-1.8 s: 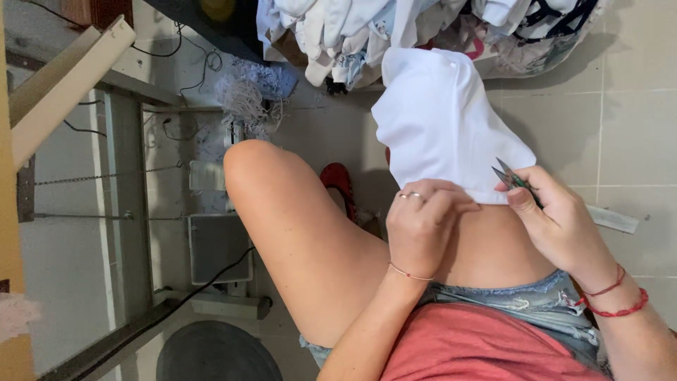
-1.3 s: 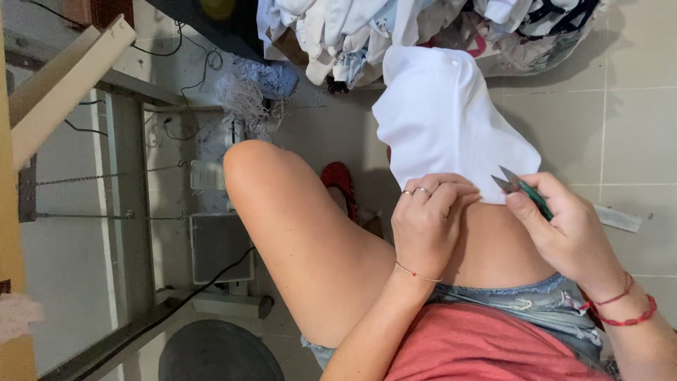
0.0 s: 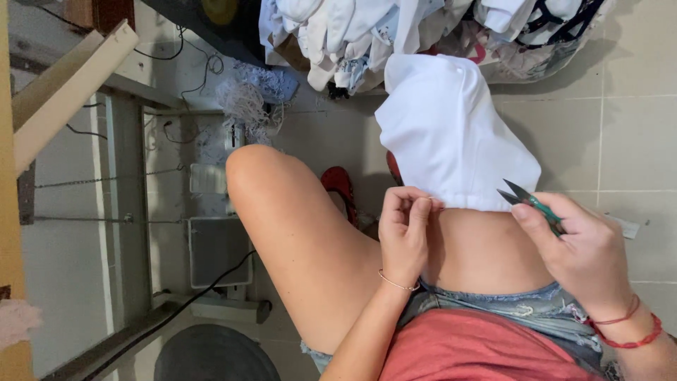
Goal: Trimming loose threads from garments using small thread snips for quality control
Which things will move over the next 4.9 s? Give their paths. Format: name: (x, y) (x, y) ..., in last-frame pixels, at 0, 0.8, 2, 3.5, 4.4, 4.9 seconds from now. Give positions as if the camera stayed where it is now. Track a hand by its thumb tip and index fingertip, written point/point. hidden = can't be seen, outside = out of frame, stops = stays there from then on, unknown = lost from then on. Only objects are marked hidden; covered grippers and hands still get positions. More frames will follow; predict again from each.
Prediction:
green thread snips: (530, 203) (493, 204) (537, 180) (557, 188) (534, 189) (521, 200)
left hand: (424, 196)/(423, 198) (420, 200)/(426, 208) (497, 193)/(474, 181) (482, 173)/(475, 178) (447, 190)/(442, 185) (456, 176)/(460, 184)
right hand: (522, 212)/(527, 204) (482, 214)/(493, 207) (527, 183)/(529, 193) (543, 197)/(538, 183) (528, 196)/(532, 198) (512, 209)/(522, 200)

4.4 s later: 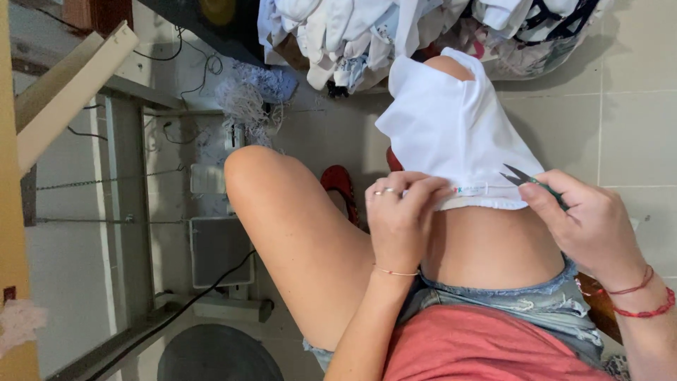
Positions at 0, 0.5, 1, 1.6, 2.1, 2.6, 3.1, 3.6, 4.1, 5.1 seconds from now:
green thread snips: (534, 185) (521, 196) (528, 204) (523, 202) (515, 211) (516, 208) (517, 211) (519, 206) (522, 202) (499, 188)
left hand: (448, 187)/(443, 182) (456, 173)/(460, 181) (455, 174)/(470, 183) (474, 182)/(474, 186) (465, 182)/(469, 190) (459, 186)/(467, 195) (469, 186)/(466, 196) (445, 199)/(459, 196) (445, 186)/(447, 183) (447, 186)/(442, 190)
right hand: (528, 192)/(532, 194) (513, 205)/(522, 196) (519, 212)/(528, 203) (511, 209)/(526, 203) (504, 217)/(519, 213) (505, 213)/(520, 210) (506, 218)/(522, 216) (510, 209)/(520, 211) (510, 210)/(520, 208) (491, 202)/(503, 202)

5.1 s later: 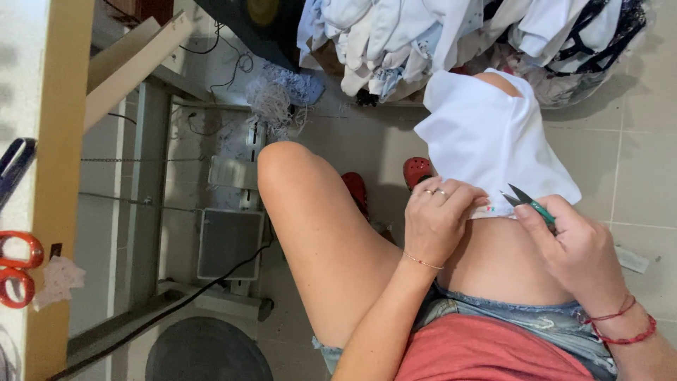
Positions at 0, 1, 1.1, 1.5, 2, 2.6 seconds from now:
white garment: (491, 146) (507, 142) (509, 141) (506, 140) (505, 144) (523, 128)
green thread snips: (531, 204) (547, 199) (549, 201) (534, 203) (576, 179) (547, 208)
left hand: (485, 195)/(479, 198) (487, 181)/(489, 184) (489, 180)/(487, 185) (478, 179)/(486, 188) (501, 197)/(495, 191) (456, 162)/(458, 136)
right hand: (522, 216)/(533, 218) (536, 203)/(550, 215) (537, 208)/(548, 219) (528, 218)/(552, 223) (565, 186)/(576, 196) (517, 197)/(535, 204)

